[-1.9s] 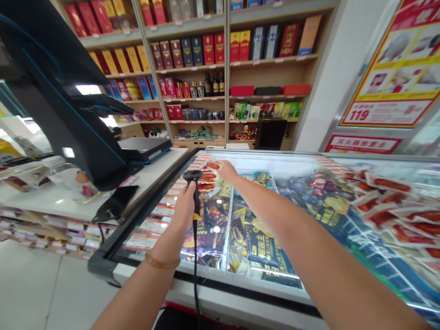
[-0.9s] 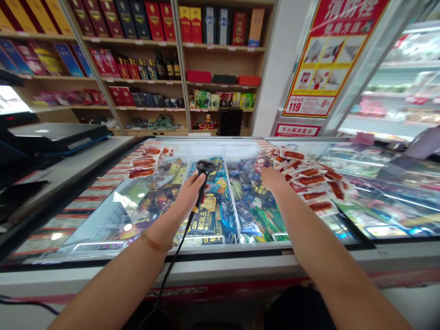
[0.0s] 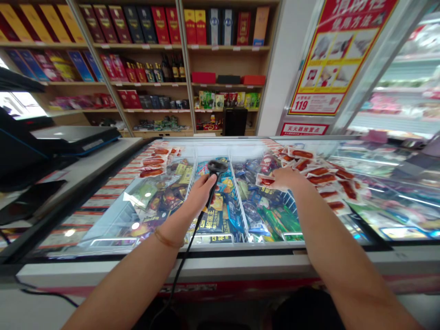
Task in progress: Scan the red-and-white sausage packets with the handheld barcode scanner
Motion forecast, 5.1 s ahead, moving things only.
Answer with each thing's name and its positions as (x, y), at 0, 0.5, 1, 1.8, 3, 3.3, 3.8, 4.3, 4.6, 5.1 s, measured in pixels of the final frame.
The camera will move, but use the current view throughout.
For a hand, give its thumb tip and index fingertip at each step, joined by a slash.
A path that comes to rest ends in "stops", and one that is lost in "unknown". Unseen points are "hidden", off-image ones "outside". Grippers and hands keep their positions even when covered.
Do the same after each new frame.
black handheld barcode scanner: (214, 174) (221, 173) (226, 174) (156, 159) (215, 168) (219, 176) (220, 176) (227, 174) stops
red-and-white sausage packet: (268, 182) (251, 162) (251, 161) (194, 148) (181, 167) stops
red-and-white sausage packet: hidden hidden hidden hidden hidden hidden (248, 175) (252, 164) (251, 162) (250, 161)
left hand: (219, 174)/(217, 181) (223, 177)/(220, 183) (226, 182)/(225, 185) (159, 156)/(163, 165) (219, 167)/(218, 175) (222, 174)/(220, 182) (223, 176)/(222, 183) (230, 181)/(227, 185) stops
right hand: (268, 184)/(274, 178) (249, 166)/(248, 160) (248, 165)/(248, 159) (199, 154)/(198, 147) (270, 174)/(270, 168) (273, 175)/(273, 170) (251, 170)/(248, 159) (254, 168)/(253, 162) (253, 167)/(251, 159) (255, 169)/(251, 158)

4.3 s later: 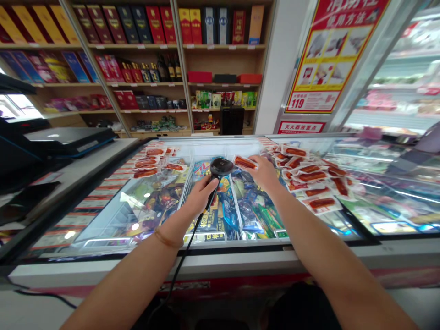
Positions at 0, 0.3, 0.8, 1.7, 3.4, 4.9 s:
black handheld barcode scanner: (219, 173) (220, 173) (221, 174) (90, 175) (216, 169) (223, 171)
red-and-white sausage packet: (245, 163) (243, 161) (243, 160) (144, 182) stops
left hand: (221, 179)/(218, 184) (221, 181)/(219, 184) (223, 181)/(220, 185) (95, 171)/(101, 181) (220, 171)/(217, 179) (224, 176)/(223, 181)
right hand: (247, 166)/(246, 160) (246, 166)/(244, 158) (248, 167)/(244, 157) (165, 180)/(169, 168) unknown

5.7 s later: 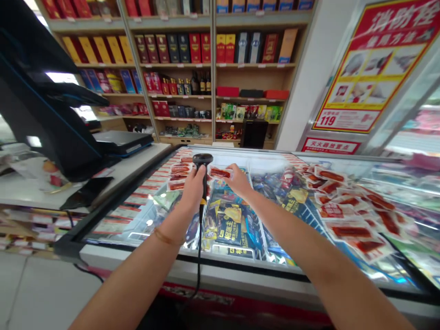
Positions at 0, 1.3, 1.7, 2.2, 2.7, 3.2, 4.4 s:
black handheld barcode scanner: (203, 168) (252, 185) (241, 183) (246, 185) (252, 187) (252, 186) (152, 174)
red-and-white sausage packet: (220, 173) (183, 178) stops
red-and-white sausage packet: (351, 232) (351, 229) (272, 198) (265, 184) (272, 178) (275, 176) (184, 167)
left hand: (206, 164)/(206, 174) (256, 184)/(251, 192) (246, 182)/(243, 191) (251, 186)/(246, 193) (255, 191)/(249, 197) (256, 192)/(249, 198) (155, 171)/(160, 177)
right hand: (224, 178)/(225, 171) (352, 230)/(352, 224) (272, 200)/(270, 196) (268, 190)/(267, 185) (276, 184)/(271, 176) (278, 182)/(274, 173) (192, 168)/(189, 163)

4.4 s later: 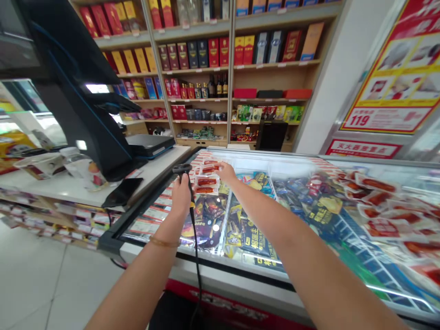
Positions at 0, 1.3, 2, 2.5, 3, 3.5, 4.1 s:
black handheld barcode scanner: (184, 176) (276, 192) (277, 191) stops
red-and-white sausage packet: hidden hidden (302, 202) (302, 201) (301, 197) (316, 192) (316, 197)
left hand: (186, 174)/(190, 180) (284, 189)/(278, 198) (284, 190)/(278, 198) (287, 192)/(281, 200) (285, 192)/(281, 201) (284, 193)/(282, 201) (282, 194)/(282, 202)
right hand: (216, 171)/(213, 166) (356, 220)/(355, 217) (310, 209)/(309, 205) (304, 204)/(305, 209) (303, 202)/(303, 201) (308, 194)/(314, 196) (308, 195)/(314, 195)

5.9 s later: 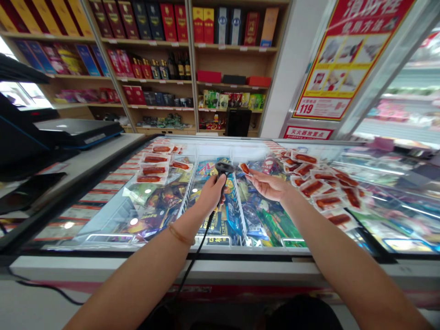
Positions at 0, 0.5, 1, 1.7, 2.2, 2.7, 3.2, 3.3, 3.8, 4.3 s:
black handheld barcode scanner: (223, 173) (225, 172) (228, 173) (232, 172) (227, 170) (225, 170) (229, 168) (233, 170) (242, 174) (240, 173)
red-and-white sausage packet: (245, 170) (253, 162) (264, 166) (241, 174) (238, 171) (236, 171) (254, 156) (258, 154) (268, 150) (265, 150)
left hand: (227, 174)/(225, 182) (228, 174)/(227, 181) (231, 176)/(230, 182) (232, 173)/(234, 180) (229, 172)/(231, 174) (227, 172)/(229, 174) (231, 173)/(232, 175) (235, 177)/(236, 175) (238, 178)/(245, 181) (236, 177)/(244, 181)
right hand: (252, 178)/(249, 169) (253, 170)/(254, 164) (254, 174)/(262, 170) (239, 181)/(246, 176) (238, 181)/(242, 171) (237, 183)/(238, 174) (247, 169)/(255, 157) (251, 167)/(260, 155) (259, 164)/(269, 152) (256, 166)/(265, 152)

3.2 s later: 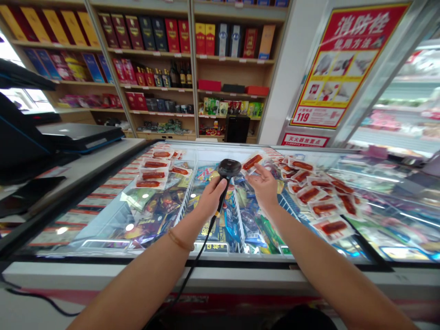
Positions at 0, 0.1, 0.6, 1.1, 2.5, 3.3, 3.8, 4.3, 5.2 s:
black handheld barcode scanner: (228, 174) (231, 176) (240, 181) (238, 179) (173, 160) (214, 176) (213, 175) (217, 176) (160, 157)
red-and-white sausage packet: (252, 162) (256, 161) (266, 157) (263, 157) (161, 155) (161, 155) (161, 155) (161, 155) hidden
red-and-white sausage packet: (302, 166) (302, 166) (302, 166) (302, 166) (302, 166) (299, 164) (237, 168) (240, 170) (216, 159)
left hand: (229, 180)/(231, 181) (233, 183)/(234, 181) (236, 184)/(243, 188) (234, 183)/(242, 187) (171, 157)/(178, 166) (216, 175)/(215, 184) (214, 175)/(214, 183) (217, 178)/(216, 185) (165, 154)/(171, 161)
right hand: (245, 175)/(253, 164) (249, 173)/(257, 161) (256, 171)/(267, 159) (254, 172)/(263, 159) (218, 166)/(220, 160) (299, 168)/(305, 160) (236, 172)/(241, 170) (240, 176)/(243, 170) (225, 167)/(227, 159)

